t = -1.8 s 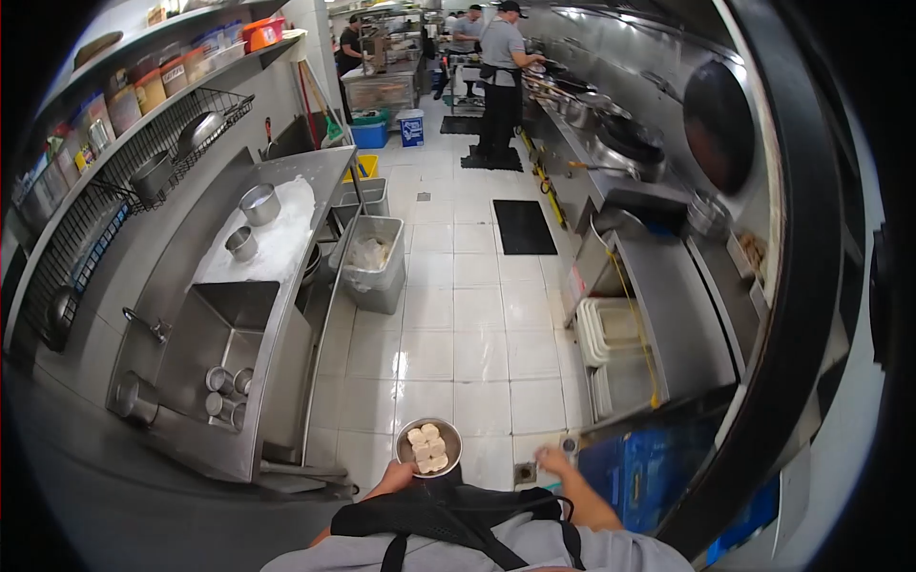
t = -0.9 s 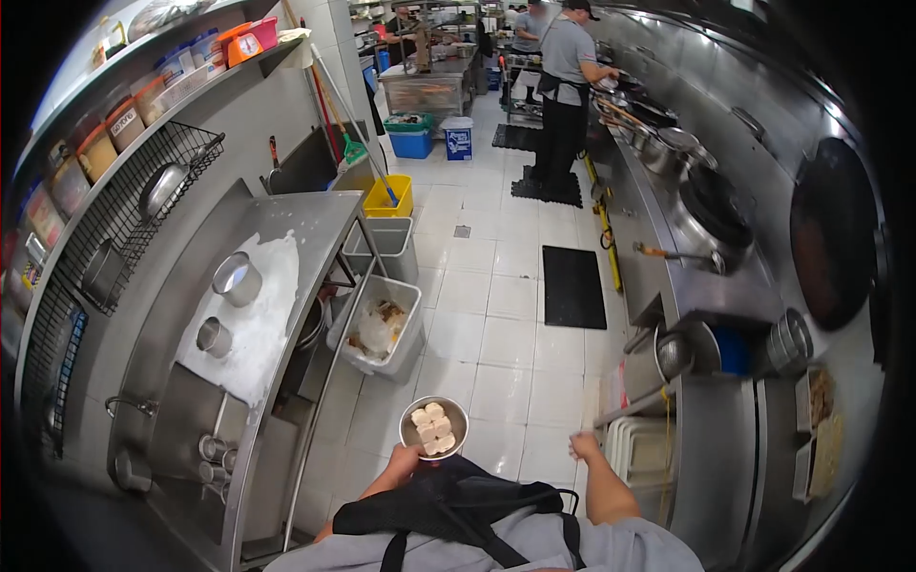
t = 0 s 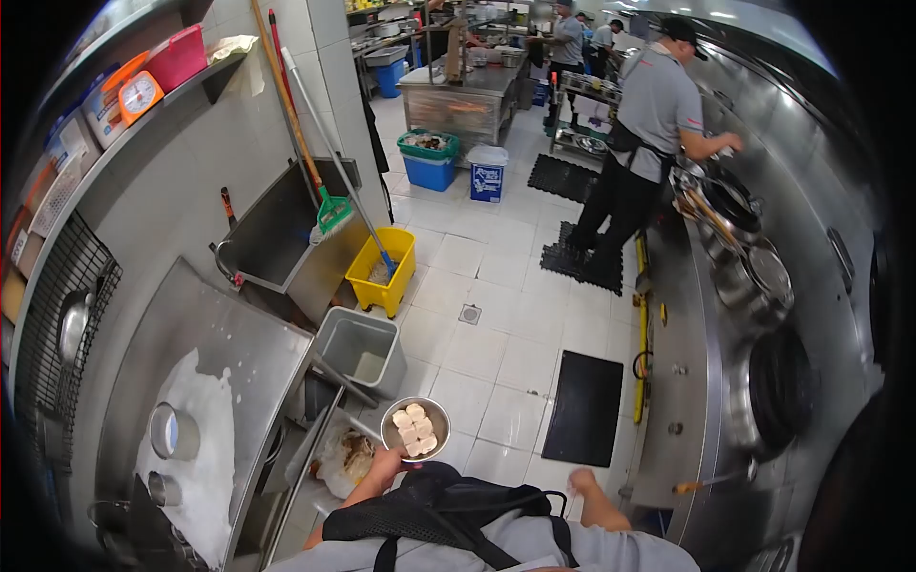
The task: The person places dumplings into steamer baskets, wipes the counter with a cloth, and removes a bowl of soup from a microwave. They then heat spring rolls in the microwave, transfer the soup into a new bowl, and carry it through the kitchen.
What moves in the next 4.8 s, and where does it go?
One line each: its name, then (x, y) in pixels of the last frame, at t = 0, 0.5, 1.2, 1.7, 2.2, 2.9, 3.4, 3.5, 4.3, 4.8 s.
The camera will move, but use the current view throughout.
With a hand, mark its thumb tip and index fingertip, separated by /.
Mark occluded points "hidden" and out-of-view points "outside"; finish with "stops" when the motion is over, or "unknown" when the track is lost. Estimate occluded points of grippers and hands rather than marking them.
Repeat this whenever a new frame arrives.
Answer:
small steel bowl: (414, 429) (430, 295) (420, 191) (416, 135) (399, 134) (359, 118) (349, 100) (349, 96) (349, 86) (369, 76)
bunch of four dumplings: (418, 438) (430, 302) (422, 194) (417, 137) (402, 135) (361, 118) (349, 100) (349, 97) (349, 86) (368, 76)
bunch of four dumplings: (409, 418) (425, 286) (415, 187) (412, 132) (395, 133) (356, 117) (348, 98) (349, 95) (348, 85) (369, 74)
left hand: (407, 448)/(410, 443) (419, 305)/(421, 308) (416, 194)/(418, 198) (413, 137)/(414, 142) (398, 135)/(400, 140) (358, 118)/(359, 123) (345, 100)/(347, 104) (344, 97)/(346, 101) (346, 85)/(347, 88) (364, 75)/(365, 78)
right hand: (567, 472)/(566, 475) (559, 406)/(560, 411) (510, 186)/(512, 188) (492, 142)/(495, 135) (449, 48)/(459, 46) (453, 47)/(458, 47) (458, 57)/(463, 57) (457, 56)/(463, 57) (428, 45)/(432, 51) (396, 91)/(397, 94)

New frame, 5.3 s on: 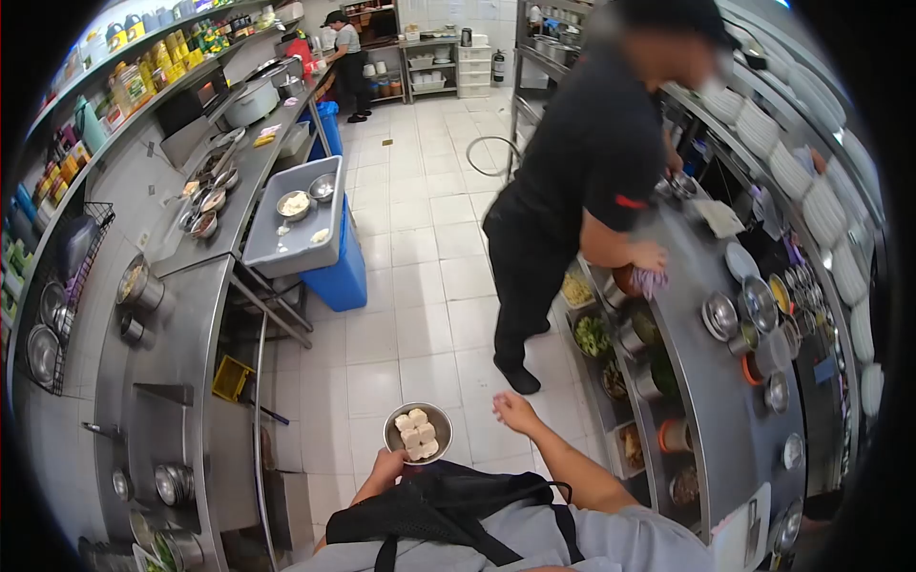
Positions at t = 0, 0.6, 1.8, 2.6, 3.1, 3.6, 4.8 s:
small steel bowl: (418, 433) (366, 278) (403, 128) (438, 87) (472, 80) (491, 72) (540, 52)
bunch of four dumplings: (419, 440) (367, 286) (402, 132) (437, 90) (471, 82) (490, 74) (539, 53)
bunch of four dumplings: (412, 422) (365, 272) (402, 127) (439, 87) (473, 80) (490, 72) (541, 52)
left hand: (407, 452)/(403, 449) (355, 290)/(361, 292) (395, 131)/(397, 136) (431, 88)/(432, 93) (466, 79)/(466, 84) (486, 72)/(487, 76) (535, 51)/(536, 54)
right hand: (499, 402)/(498, 400) (508, 443)/(512, 445) (475, 215)/(476, 219) (486, 153)/(487, 156) (513, 127)/(515, 129) (598, 27)/(601, 28) (610, 16)/(616, 17)

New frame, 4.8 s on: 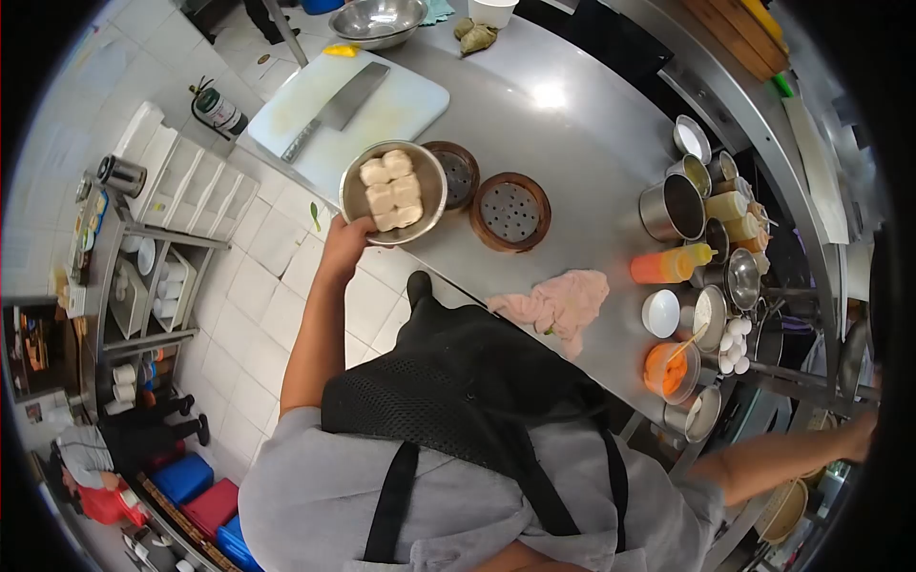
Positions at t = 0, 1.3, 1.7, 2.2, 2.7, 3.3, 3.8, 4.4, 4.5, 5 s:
small steel bowl: (392, 193) (353, 129) stops
bunch of four dumplings: (395, 203) (494, 150) (483, 200) (488, 213) (492, 224) (500, 232) (502, 228) (510, 200) stops
bunch of four dumplings: (386, 170) (357, 133) stops
left hand: (374, 221)/(382, 214) (357, 144)/(368, 155) (474, 173)/(479, 185) (494, 192)/(493, 206) (492, 181)/(500, 205) (498, 250)/(516, 221) (498, 242)/(509, 221) (493, 209)/(507, 185) (493, 202)/(502, 178) (501, 195)/(501, 174)

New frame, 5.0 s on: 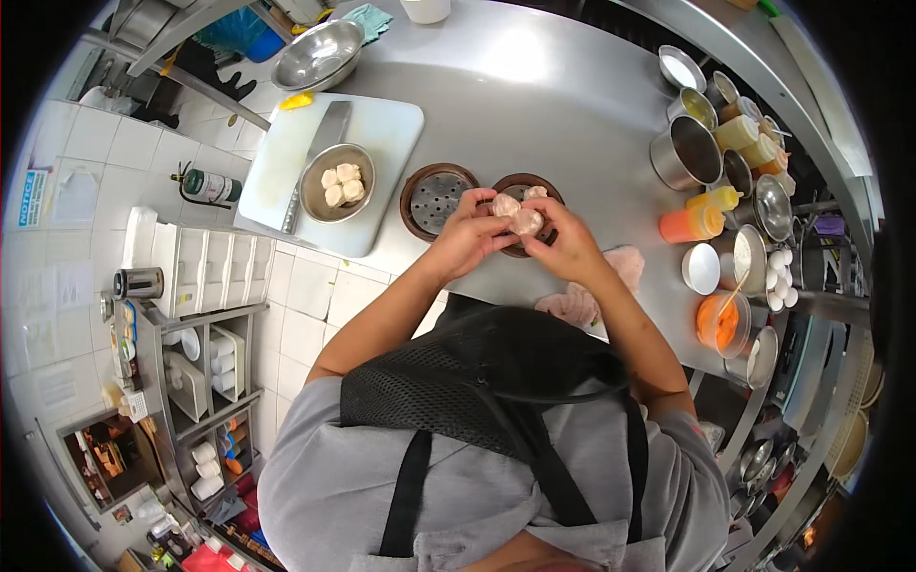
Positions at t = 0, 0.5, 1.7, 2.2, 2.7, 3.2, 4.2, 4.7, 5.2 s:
bunch of four dumplings: (342, 184) (342, 184) (342, 184) (342, 184) (345, 185) (374, 184) (427, 224) (403, 220) (410, 212)
left hand: (505, 216)/(499, 189) (523, 253)/(522, 225) (523, 243)/(518, 233) (327, 201)/(315, 188) (309, 204)/(300, 185) (335, 184)/(350, 168) (406, 222)/(411, 194) (389, 231)/(384, 194) (398, 221)/(397, 186)
right hand: (525, 235)/(527, 200) (534, 258)/(535, 224) (557, 234)/(553, 212) (482, 215)/(474, 190) (337, 196)/(320, 167) (350, 175)/(353, 157) (430, 220)/(423, 200) (424, 200)/(420, 174) (402, 222)/(391, 193)

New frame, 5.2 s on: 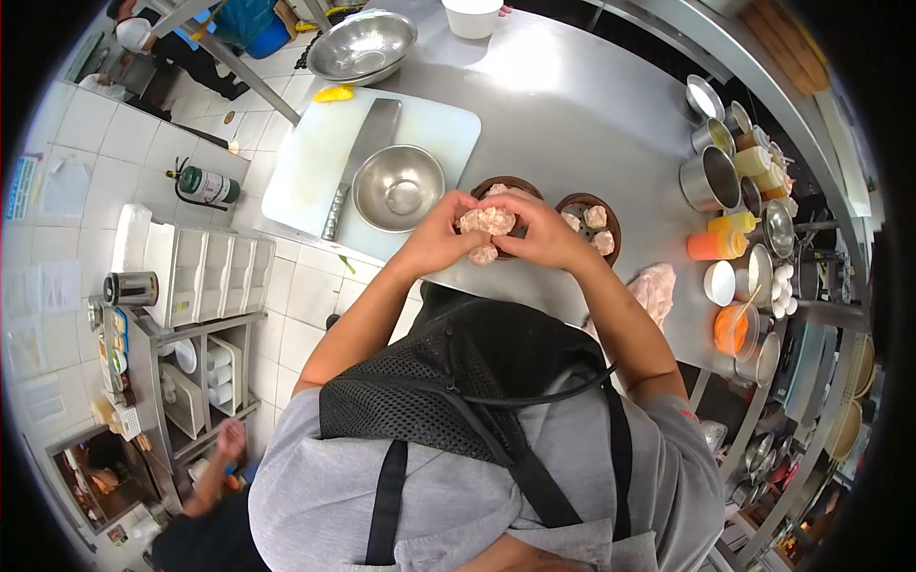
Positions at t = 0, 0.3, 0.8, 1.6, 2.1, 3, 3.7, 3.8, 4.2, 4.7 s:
bunch of four dumplings: (590, 229) (590, 229) (590, 229) (590, 229) (590, 229) (592, 233) (512, 207) (527, 202) (611, 142) (609, 120)
bunch of four dumplings: (487, 226) (495, 224) (495, 227) (506, 221) (510, 213) (552, 196) stops
bamboo steamer basket: (585, 230) (585, 230) (585, 230) (585, 230) (585, 230) (591, 233) (512, 210) (527, 205) (606, 146) (603, 125)
left hand: (484, 235)/(478, 198) (490, 236)/(487, 206) (478, 250)/(484, 214) (501, 243)/(502, 218) (496, 235)/(494, 208) (485, 244)/(466, 205) (479, 251)/(468, 207) (483, 251)/(477, 203) (490, 254)/(485, 205) (499, 247)/(498, 214)
right hand: (496, 238)/(484, 205) (510, 238)/(502, 205) (527, 234)/(518, 211) (516, 246)/(516, 218) (524, 238)/(524, 215) (625, 234)/(624, 226) (555, 201)/(552, 196) (568, 199)/(566, 193) (663, 182)/(662, 183) (591, 173)/(593, 167)

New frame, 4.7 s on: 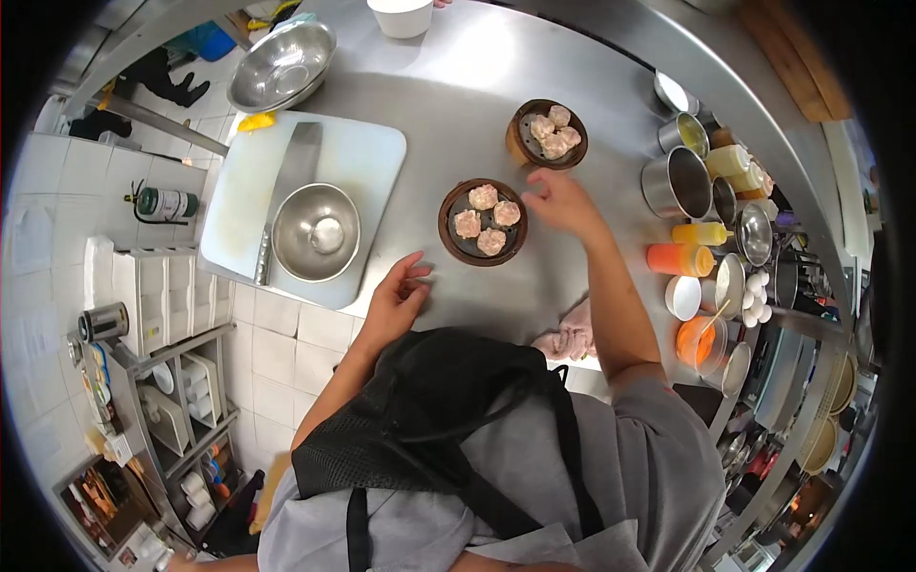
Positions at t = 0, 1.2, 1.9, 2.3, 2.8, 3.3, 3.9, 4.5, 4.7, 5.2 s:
small steel bowl: (316, 232) (316, 232) (316, 232) (316, 232) (316, 232) (316, 232) (316, 232) (255, 292) (245, 298) (424, 361)
bunch of four dumplings: (551, 132) (544, 122) (555, 137) (516, 187) (519, 196) (623, 102) (626, 84) stops
bamboo steamer basket: (547, 136) (547, 136) (551, 144) (509, 196) (517, 200) (616, 108) (620, 88) stops
bamboo steamer basket: (482, 222) (482, 222) (482, 222) (482, 222) (507, 219) (603, 122) (609, 102) stops
pink cloth: (570, 335) (570, 335) (570, 335) (570, 335) (570, 335) (570, 335) (570, 335) (401, 249) (390, 336) (582, 390)
left hand: (424, 287)/(422, 251) (410, 291)/(407, 261) (414, 291)/(411, 263) (433, 288)/(431, 255) (465, 274)/(467, 219) (420, 305)/(424, 275) (283, 284)/(290, 281) (233, 317)/(237, 309) (229, 328)/(233, 318) (380, 368)/(386, 366)
right hand: (527, 196)/(531, 186) (536, 131)/(551, 121) (577, 136)/(585, 161) (548, 184)/(559, 209) (559, 200)/(554, 212) (642, 109)/(631, 126) (608, 276)/(631, 262) (389, 251)/(393, 214) (398, 344)/(382, 318) (521, 414)/(543, 398)

